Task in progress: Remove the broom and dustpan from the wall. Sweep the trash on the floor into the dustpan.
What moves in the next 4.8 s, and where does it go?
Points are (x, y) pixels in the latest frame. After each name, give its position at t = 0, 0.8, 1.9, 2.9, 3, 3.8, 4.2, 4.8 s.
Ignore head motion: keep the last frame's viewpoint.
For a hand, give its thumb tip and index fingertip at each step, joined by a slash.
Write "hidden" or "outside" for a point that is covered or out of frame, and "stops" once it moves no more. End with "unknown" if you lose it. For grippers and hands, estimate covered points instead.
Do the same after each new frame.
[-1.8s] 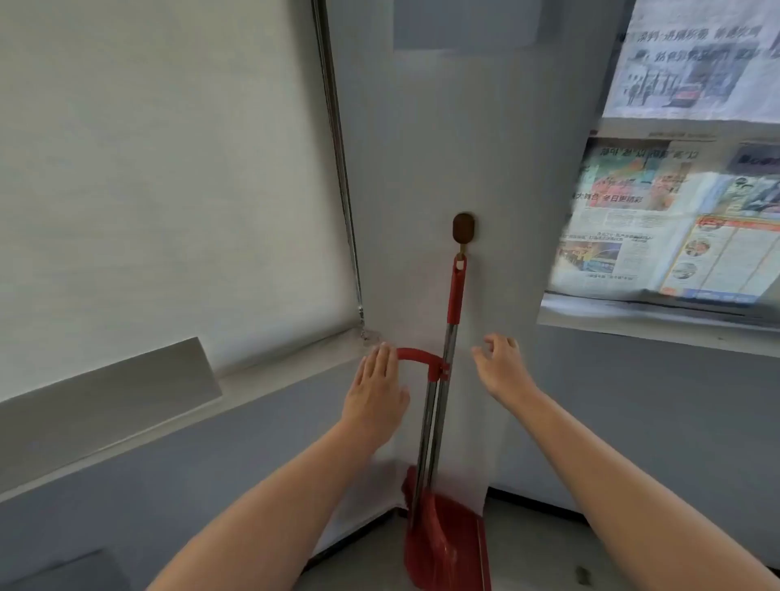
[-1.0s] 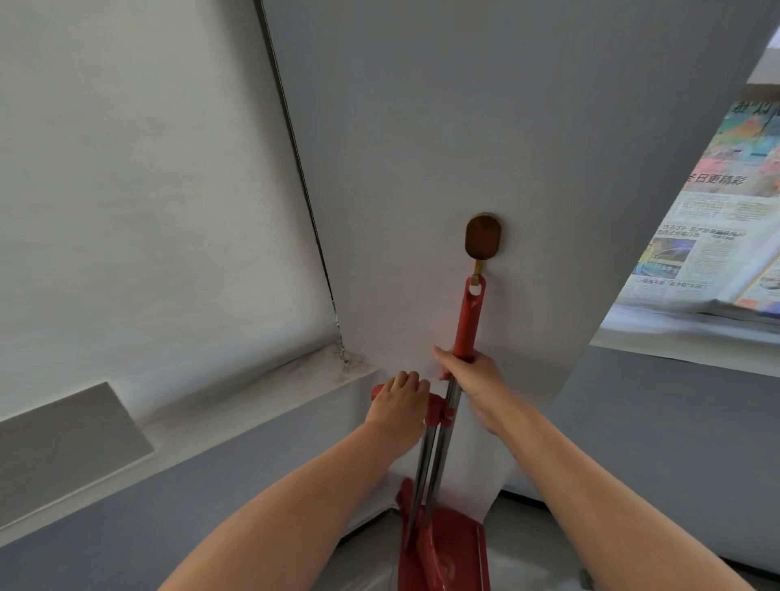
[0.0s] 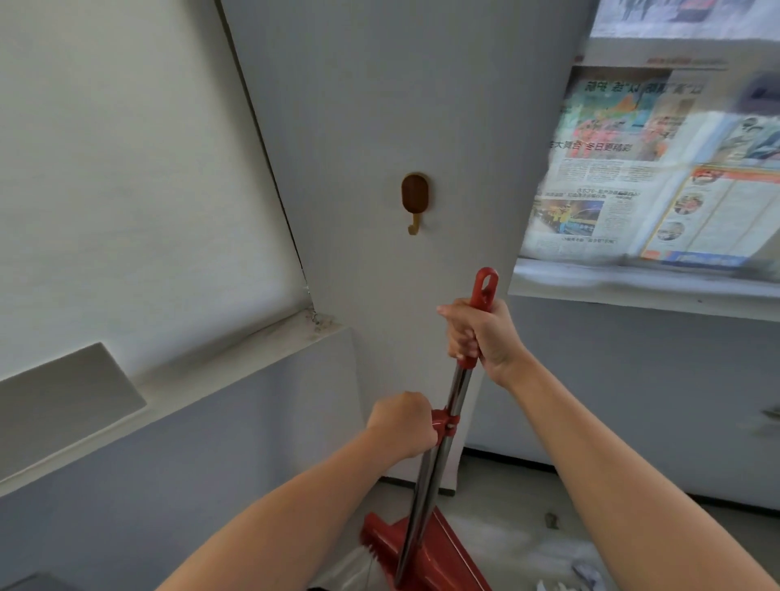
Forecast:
red broom with metal pole: (448, 426) outside outside outside outside outside outside outside
red long-handled dustpan: (439, 558) outside outside outside outside outside outside outside
pile of paper and cardboard scraps: (579, 580) (579, 580) (579, 580) (579, 580) (579, 580) (579, 580) outside outside
left hand: (425, 426)/(419, 434) (419, 570)/(395, 580) outside outside outside outside outside outside
right hand: (439, 311)/(473, 331) (424, 467)/(441, 537) outside outside outside outside outside outside

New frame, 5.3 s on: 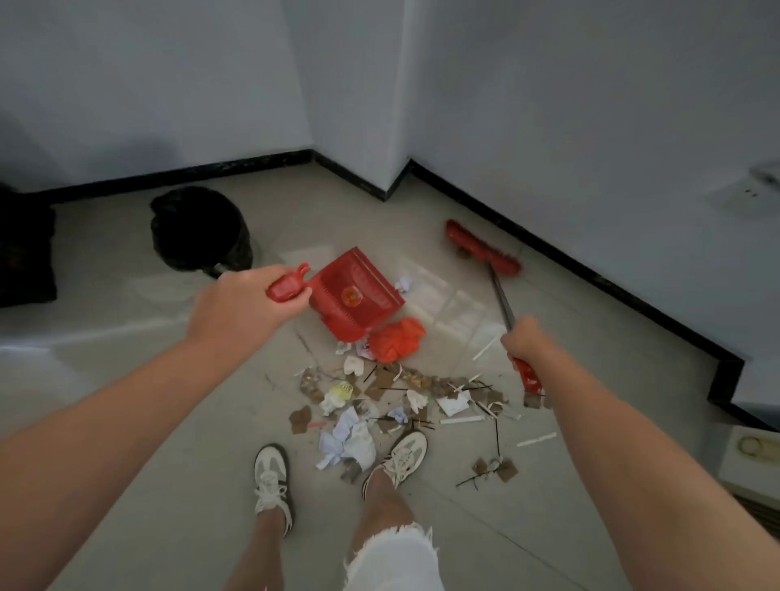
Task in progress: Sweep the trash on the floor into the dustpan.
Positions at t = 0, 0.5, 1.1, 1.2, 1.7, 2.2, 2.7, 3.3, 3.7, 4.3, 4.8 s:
red broom with metal pole: (502, 300) (407, 421) (354, 306) (352, 303) (358, 409) (417, 468) (673, 503) (597, 496) (449, 533) outside outside
red long-handled dustpan: (352, 296) (180, 379) (131, 365) (141, 362) (89, 375) (133, 373) (445, 351) (483, 337) (356, 316) (379, 355) (405, 380)
pile of paper and cardboard scraps: (384, 402) (351, 416) (306, 427) (306, 427) (301, 434) (375, 408) (375, 408) (375, 408) (360, 458) (368, 472) (368, 472)
crumpled red plastic bag: (396, 340) (377, 375) (381, 384) stops
left hand: (308, 290)/(297, 284) (125, 323)/(110, 329) (56, 372)/(53, 359) (57, 376)/(57, 361) outside (84, 376)/(80, 355) (408, 335)/(404, 321) (449, 310)/(439, 292) (341, 288)/(336, 280) (353, 309)/(343, 292) (379, 336)/(375, 320)
right hand: (512, 348)/(508, 353) (458, 506)/(452, 488) (367, 352)/(372, 341) (373, 342)/(376, 331) (400, 496)/(398, 447) outside/(463, 536) (677, 569)/(670, 552) (578, 549)/(579, 548) outside outside outside

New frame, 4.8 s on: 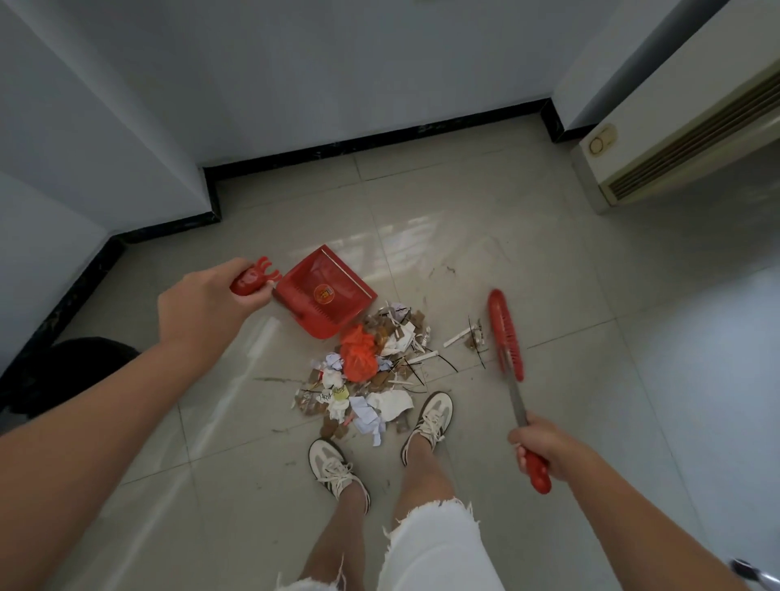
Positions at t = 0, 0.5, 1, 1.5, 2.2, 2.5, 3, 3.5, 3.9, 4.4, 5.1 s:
red broom with metal pole: (514, 392) (435, 418) (514, 514) outside (328, 567) (285, 476) (379, 435) (448, 290) (400, 356) (359, 398) (190, 383)
red long-handled dustpan: (323, 294) (282, 317) (280, 371) (316, 449) (226, 328) (161, 300) (114, 302) (191, 308) (163, 352) (61, 463) outside
pile of paper and cardboard scraps: (369, 372) (357, 378) (366, 381) (366, 381) (366, 381) (356, 370) (348, 355) (348, 355) (349, 358) (302, 403) (302, 403)
left hand: (272, 282)/(259, 276) (253, 303)/(243, 301) (222, 332)/(205, 331) (268, 411)/(253, 388) (153, 263)/(154, 243) (111, 252)/(115, 233) (67, 256)/(67, 245) (108, 314)/(95, 306) (77, 368)/(60, 365) outside outside
right hand: (518, 452)/(511, 437) (443, 478)/(438, 462) outside outside (311, 570)/(318, 566) (285, 511)/(290, 508) (381, 485)/(371, 486) (464, 336)/(454, 344) (425, 410)/(416, 403) (407, 441)/(392, 435) (233, 417)/(245, 411)

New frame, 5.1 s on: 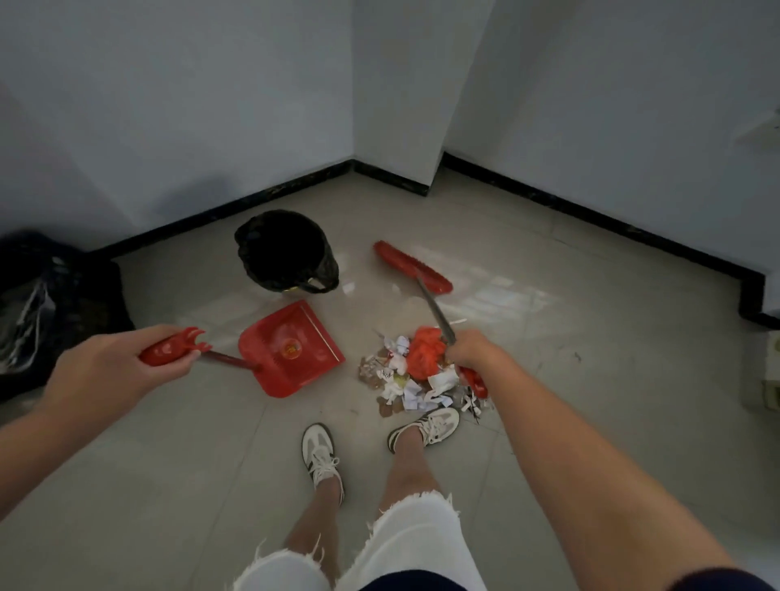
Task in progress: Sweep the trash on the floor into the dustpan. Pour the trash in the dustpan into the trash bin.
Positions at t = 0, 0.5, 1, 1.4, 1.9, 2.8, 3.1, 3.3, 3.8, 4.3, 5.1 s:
red broom with metal pole: (436, 313) (444, 372) (495, 411) (470, 431) (392, 434) (485, 439) (513, 442) (535, 440) (517, 425) (457, 416) (440, 417)
red long-handled dustpan: (290, 350) (242, 369) (254, 409) (304, 396) (317, 393) (306, 416) (315, 450) (338, 466) (360, 457) (269, 374) (265, 328)
pile of paper and cardboard scraps: (418, 378) (407, 387) (374, 422) (385, 413) (342, 420) (353, 426) (372, 440) (400, 423) (407, 348) (279, 290) (237, 278)
crumpled red plastic bag: (425, 352) (392, 381) (372, 397) (392, 390) (327, 391) (326, 403) (338, 414) (353, 410) (360, 375) (274, 332) (265, 309)
left hand: (191, 359)/(185, 336) (167, 387)/(166, 370) (232, 399)/(240, 390) (278, 397)/(291, 381) (307, 393)/(303, 387) (262, 403)/(265, 386) (214, 464)/(214, 427) (190, 484)/(175, 445) outside outside (19, 562)/outside
right hand: (456, 359)/(456, 360) (509, 399)/(492, 389) (531, 478)/(524, 466) (484, 473)/(487, 477) (408, 497)/(399, 487) (517, 490)/(522, 491) (550, 488)/(563, 494) (565, 477)/(576, 484) (557, 463)/(562, 463) (509, 449)/(511, 445) (496, 448)/(494, 446)

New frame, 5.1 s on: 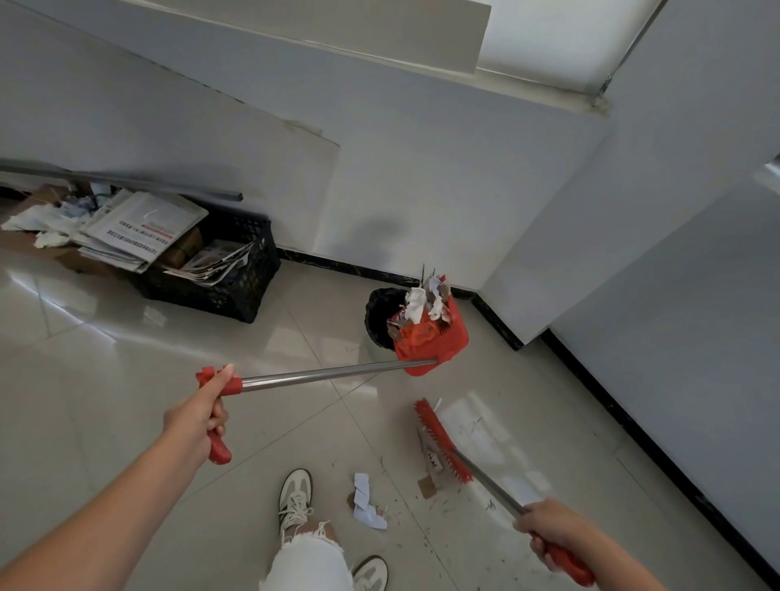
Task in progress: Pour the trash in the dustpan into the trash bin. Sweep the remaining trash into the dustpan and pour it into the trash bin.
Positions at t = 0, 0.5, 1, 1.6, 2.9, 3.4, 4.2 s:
red broom with metal pole: (490, 485) (480, 483) (479, 487) (478, 491) (523, 487) (528, 434) (476, 306)
red long-handled dustpan: (429, 338) (432, 339) (413, 329) (419, 336) (434, 441) (340, 452) (318, 285)
pile of paper and cardboard scraps: (422, 305) (384, 321) (377, 331) (380, 350) (391, 344) stops
crumpled red plastic bag: (422, 331) (412, 338) (394, 331) (392, 350) (397, 345) stops
left hand: (234, 368)/(212, 400) (231, 396)/(226, 429) (245, 443)/(255, 462) (268, 491)/(295, 502) (195, 476)/(172, 492) (290, 411)/(269, 413) (273, 300)/(265, 294)
right hand: (526, 538)/(524, 535) (515, 532)/(516, 528) (514, 536)/(512, 534) (515, 539)/(516, 534) (554, 531)/(562, 532) (550, 469)/(557, 473) (489, 312)/(490, 305)

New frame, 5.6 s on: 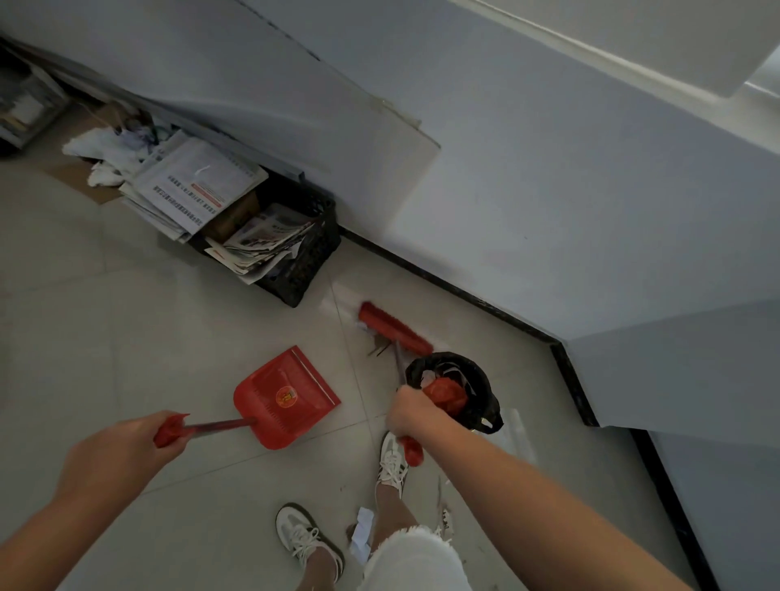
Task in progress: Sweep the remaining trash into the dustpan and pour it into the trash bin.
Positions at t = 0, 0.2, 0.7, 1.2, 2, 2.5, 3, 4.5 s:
red broom with metal pole: (400, 363) (378, 410) (380, 363) (353, 500) outside (381, 509) outside outside
red long-handled dustpan: (285, 397) (257, 419) (241, 434) (157, 513) outside (236, 536) (159, 553) outside
left hand: (178, 449)/(171, 435) (162, 463)/(155, 451) (138, 498)/(124, 489) (17, 559)/(2, 553) outside (84, 574)/(73, 561) (53, 554)/(37, 548) outside
right hand: (396, 434)/(397, 433) (411, 456)/(410, 466) (410, 409)/(415, 406) (399, 572)/(384, 531) outside (392, 582)/(402, 536) outside outside

